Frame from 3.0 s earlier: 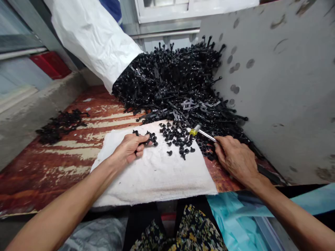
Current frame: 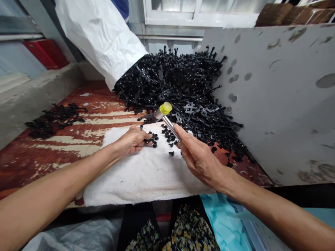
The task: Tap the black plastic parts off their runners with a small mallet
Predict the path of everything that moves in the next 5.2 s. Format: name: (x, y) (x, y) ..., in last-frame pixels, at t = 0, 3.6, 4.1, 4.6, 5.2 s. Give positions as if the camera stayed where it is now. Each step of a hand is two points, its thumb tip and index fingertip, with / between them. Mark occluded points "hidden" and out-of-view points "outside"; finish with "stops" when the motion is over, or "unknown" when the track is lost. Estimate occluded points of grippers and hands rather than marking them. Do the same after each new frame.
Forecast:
small mallet with yellow tip and black handle: (187, 149) (207, 164) (202, 163) stops
right hand: (182, 147)/(170, 127) (199, 151)/(194, 140) stops

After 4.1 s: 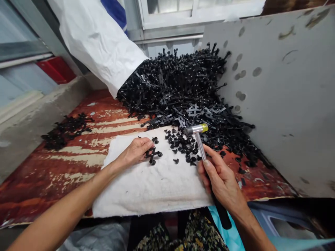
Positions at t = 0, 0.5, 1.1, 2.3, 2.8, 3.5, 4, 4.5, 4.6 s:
small mallet with yellow tip and black handle: (209, 173) (209, 173) (209, 174) (183, 153) (186, 145) (182, 152) (175, 172) (169, 176) (169, 174)
branched black plastic runner: (150, 151) (150, 150) (151, 151) (149, 149) (148, 150) (155, 167) (147, 163) (130, 149) (131, 148)
left hand: (159, 143)/(152, 149) (160, 144)/(152, 149) (155, 143)/(150, 150) (153, 143)/(145, 149) (153, 144)/(146, 148) (160, 156)/(153, 165) (144, 156)/(138, 168) (135, 144)/(133, 149) (135, 142)/(133, 147)
right hand: (203, 159)/(199, 145) (204, 159)/(199, 145) (204, 159)/(199, 145) (182, 153)/(167, 137) (181, 150)/(168, 129) (169, 151)/(171, 152) (160, 157)/(164, 162) (157, 160)/(159, 165) (157, 160)/(160, 165)

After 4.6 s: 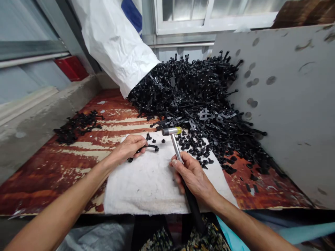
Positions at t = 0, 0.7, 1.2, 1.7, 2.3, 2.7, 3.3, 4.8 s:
small mallet with yellow tip and black handle: (184, 174) (183, 172) (183, 172) (184, 172) (176, 149) (177, 142) (175, 148) hidden
branched black plastic runner: (144, 146) (143, 145) (144, 145) (143, 147) (141, 146) (141, 145) (139, 146) (138, 142)
right hand: (172, 159)/(173, 164) (172, 160)/(173, 164) (172, 160)/(173, 164) (175, 158)/(172, 163) (172, 146)/(159, 131) (171, 141)/(158, 125) (174, 147)/(159, 132) unknown

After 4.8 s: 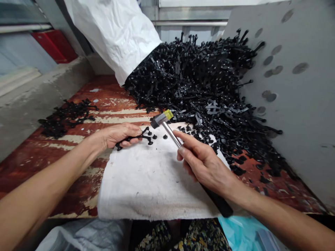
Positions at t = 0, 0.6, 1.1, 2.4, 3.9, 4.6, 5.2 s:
small mallet with yellow tip and black handle: hidden (193, 177) (193, 177) (194, 177) (194, 176) (193, 177) (178, 144)

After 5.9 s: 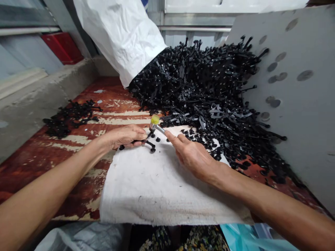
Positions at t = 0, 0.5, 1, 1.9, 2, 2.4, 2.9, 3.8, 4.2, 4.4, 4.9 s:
small mallet with yellow tip and black handle: (182, 148) (186, 139) (181, 147) (202, 175) (199, 175) (212, 187) (246, 205) (256, 200) (256, 198) (258, 199) (256, 203)
branched black plastic runner: (141, 141) (141, 142) (140, 143) (131, 159) (128, 156) (127, 150) hidden hidden hidden hidden hidden
branched black plastic runner: hidden hidden hidden hidden hidden hidden hidden hidden hidden (186, 114) (188, 125)
left hand: (152, 141)/(141, 142) (151, 141)/(141, 142) (151, 141)/(139, 143) (133, 155)/(133, 162) (136, 151)/(135, 154) (131, 141)/(128, 140) unknown
right hand: (180, 146)/(164, 128) (181, 139)/(167, 120) (179, 143)/(162, 127) (186, 159)/(186, 156) (186, 159)/(186, 156) (200, 170)/(197, 162) (241, 183)/(231, 177) (255, 183)/(237, 176) (256, 183)/(238, 176) (257, 183)/(238, 176) (254, 181)/(241, 176)

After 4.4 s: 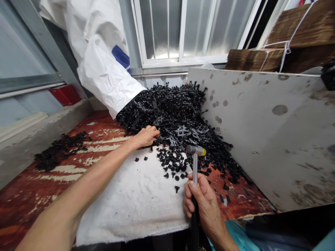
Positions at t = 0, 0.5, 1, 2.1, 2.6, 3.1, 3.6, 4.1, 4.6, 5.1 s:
small mallet with yellow tip and black handle: (195, 193) (194, 196) (195, 197) (193, 200) (191, 200) (188, 198) (188, 197) (188, 197) (187, 197) (162, 176)
branched black plastic runner: (158, 136) (153, 145) (177, 191) (176, 196) (137, 179) (127, 163) stops
left hand: (154, 139)/(156, 140) (154, 141)/(151, 142) (184, 191)/(172, 190) (172, 202)/(170, 203) (144, 172)/(140, 180) (130, 157)/(125, 164) stops
right hand: (189, 180)/(188, 179) (188, 178)/(190, 178) (186, 181)/(188, 181) (180, 189)/(184, 189) (181, 185)/(184, 189) (179, 185)/(183, 189) (178, 184)/(182, 188) (177, 185)/(183, 188) (178, 185)/(182, 188) (159, 177)/(149, 159)

